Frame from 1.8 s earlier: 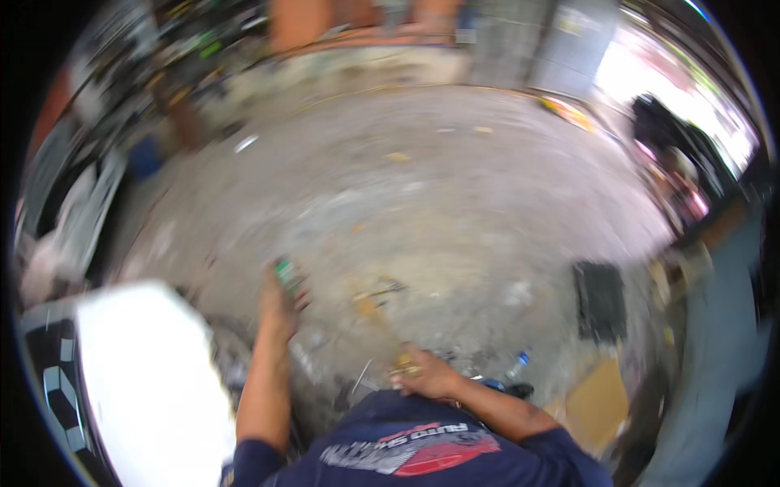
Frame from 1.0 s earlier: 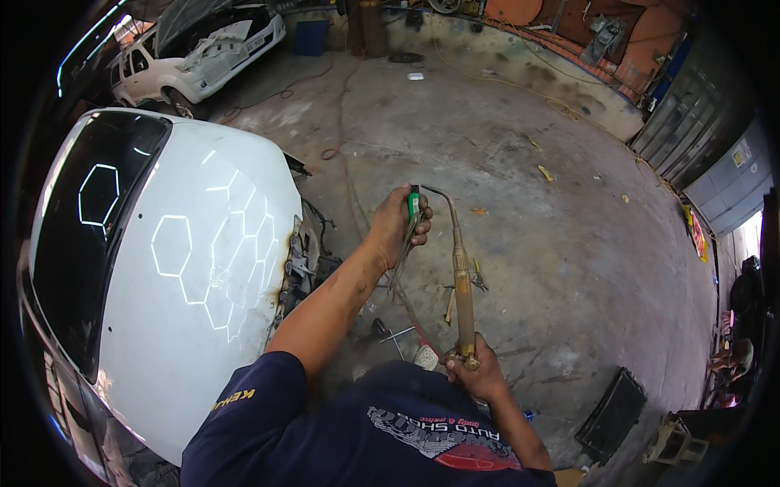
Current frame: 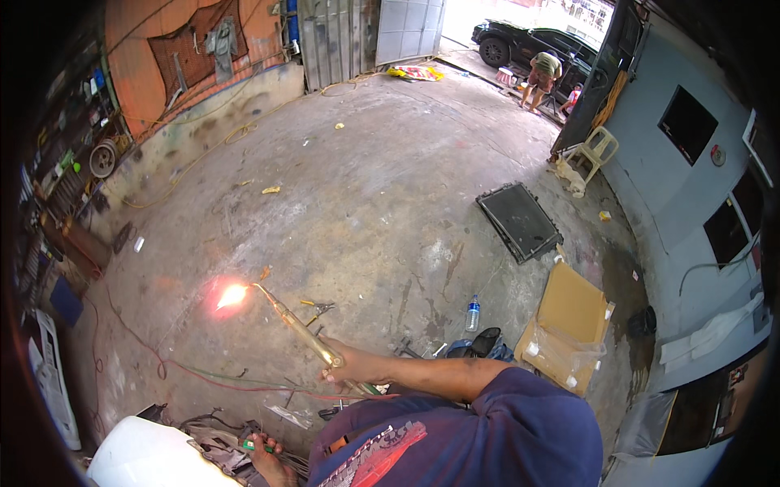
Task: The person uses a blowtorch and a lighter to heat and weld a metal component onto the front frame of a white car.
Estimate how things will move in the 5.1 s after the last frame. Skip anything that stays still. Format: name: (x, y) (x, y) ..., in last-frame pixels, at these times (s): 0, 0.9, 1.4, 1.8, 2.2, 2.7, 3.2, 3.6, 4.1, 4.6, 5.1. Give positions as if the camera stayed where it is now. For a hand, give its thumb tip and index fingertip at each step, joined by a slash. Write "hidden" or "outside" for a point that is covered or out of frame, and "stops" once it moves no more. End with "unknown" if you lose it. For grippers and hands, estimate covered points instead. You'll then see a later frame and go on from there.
brass welding torch: (300, 329) (318, 329) (316, 353) (319, 366) (321, 382) (315, 469) (315, 480) stops
green lighter: (251, 446) (240, 470) outside outside outside outside outside stops
left hand: (250, 435)/(257, 435) (250, 461)/(244, 457) (239, 486)/(243, 480) outside outside outside outside outside outside stops
right hand: (327, 375)/(322, 361) (336, 363)/(340, 365) (343, 400)/(350, 394) (349, 414)/(352, 408) (385, 420)/(383, 414) (378, 467)/(371, 466) (377, 475)/(367, 474) stops

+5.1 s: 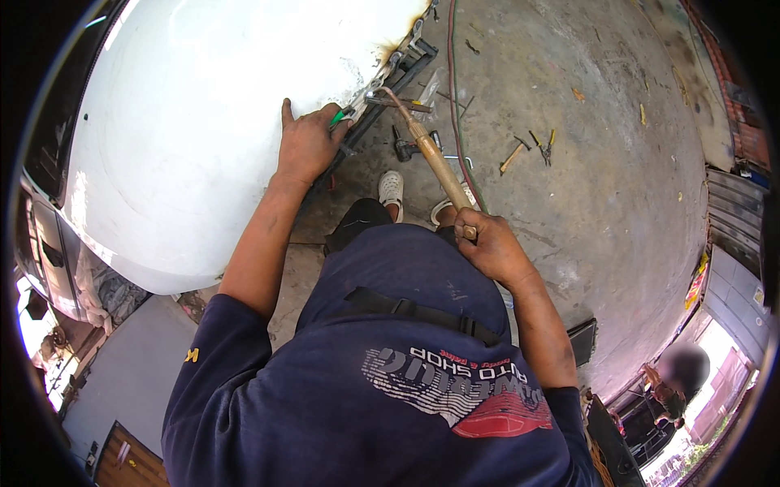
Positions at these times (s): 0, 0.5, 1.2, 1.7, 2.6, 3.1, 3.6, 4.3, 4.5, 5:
green lighter: (339, 117) (344, 112) (346, 110) (349, 108) stops
left hand: (347, 122)/(336, 117) (352, 118)/(339, 113) (354, 116)/(341, 113) (356, 115)/(343, 112) stops
right hand: (461, 242)/(461, 230) (465, 240)/(465, 228) (466, 238)/(465, 225) (468, 235)/(469, 224) (470, 233)/(471, 223) stops

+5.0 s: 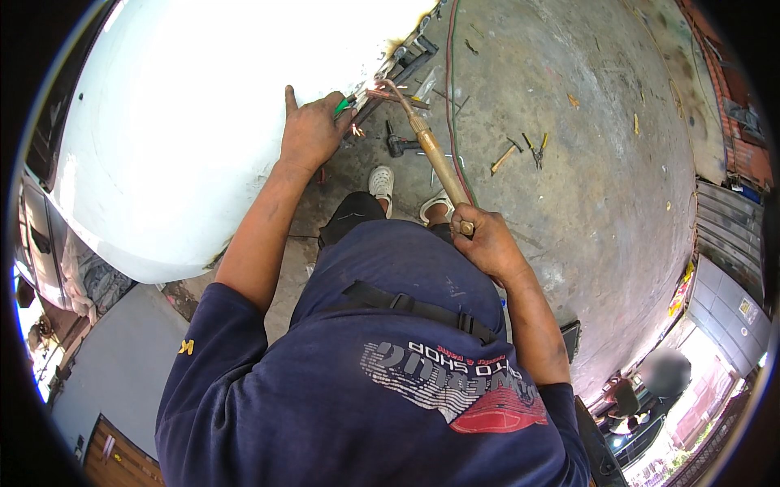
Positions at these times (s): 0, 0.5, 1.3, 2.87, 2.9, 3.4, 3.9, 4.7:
green lighter: (342, 106) (345, 105) (347, 103) (352, 95) (352, 94) (354, 89) stops
left hand: (350, 112)/(338, 107) (351, 111)/(340, 107) (354, 110)/(343, 100) (358, 106)/(345, 101) (359, 102)/(345, 98) (363, 98)/(347, 97) stops

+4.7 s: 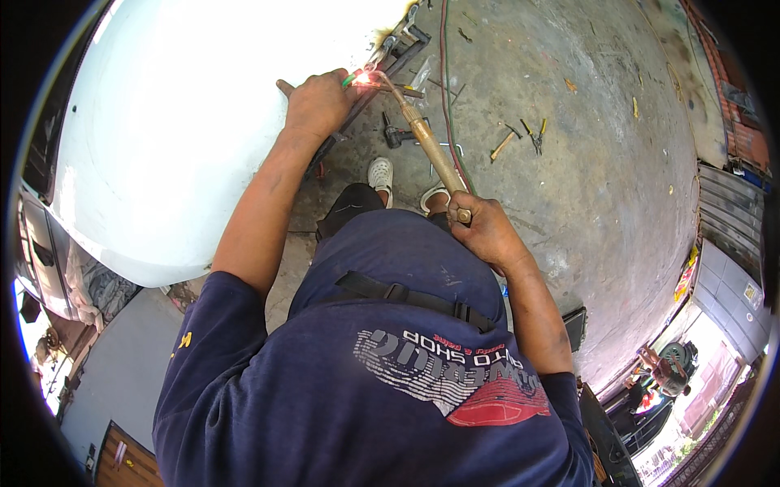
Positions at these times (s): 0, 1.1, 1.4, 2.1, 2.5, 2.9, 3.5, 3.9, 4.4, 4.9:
brass welding torch: (424, 134) (424, 135) (424, 135) (424, 136) (424, 136) (439, 134) (461, 146) (435, 132) (425, 132) (425, 131)
green lighter: (349, 80) (349, 81) (349, 81) (348, 79) (351, 79) (334, 66) (317, 168) (299, 103) (299, 88) (300, 88)
bundle of welding wire: hidden hidden hidden hidden hidden hidden (334, 190) (319, 92) (319, 80) (322, 79)
left hand: (361, 87)/(344, 88) (359, 88)/(343, 88) (359, 88)/(344, 88) (355, 87)/(343, 87) (361, 87)/(343, 90) (346, 77)/(328, 79) (336, 164)/(336, 162) (319, 103)/(307, 105) (321, 88)/(303, 99) (322, 88)/(306, 97)

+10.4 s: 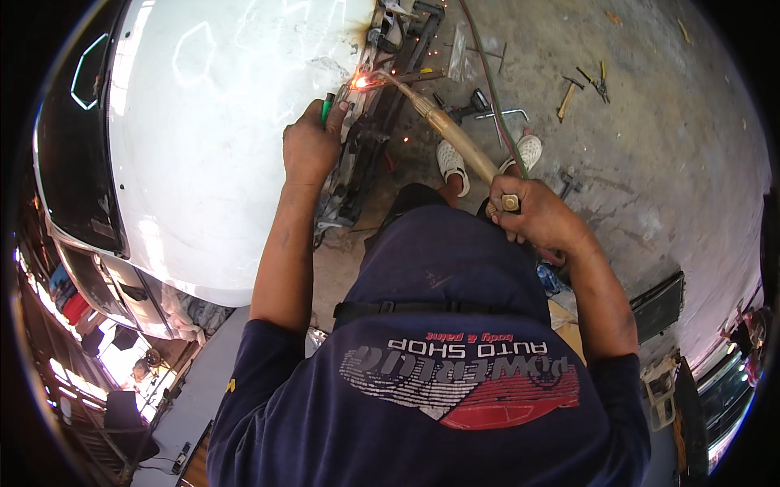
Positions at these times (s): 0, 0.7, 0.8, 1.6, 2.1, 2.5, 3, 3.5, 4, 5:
brass welding torch: (445, 125) (454, 119) (450, 115) (492, 77) (487, 74) (466, 75) (465, 75) (462, 76) stops
green lighter: (327, 108) (298, 126) (296, 136) (311, 180) (333, 168) (332, 141) (325, 130) (319, 123) stops
bundle of welding wire: (342, 94) hidden hidden hidden (337, 131) (333, 107) (331, 100) (327, 95) stops
left hand: (342, 105)/(329, 121) (330, 115)/(328, 115) (314, 129)/(314, 124) (338, 168)/(337, 163) (342, 154)/(341, 163) (337, 132)/(340, 146) (333, 122)/(334, 139) (327, 118)/(326, 134) stops
right hand: (492, 218)/(500, 211) (496, 220)/(484, 196) (490, 210)/(482, 193) (551, 139)/(531, 130) (579, 146)/(580, 137) (566, 139)/(565, 131) (560, 138)/(559, 131) (558, 139)/(554, 131) stops

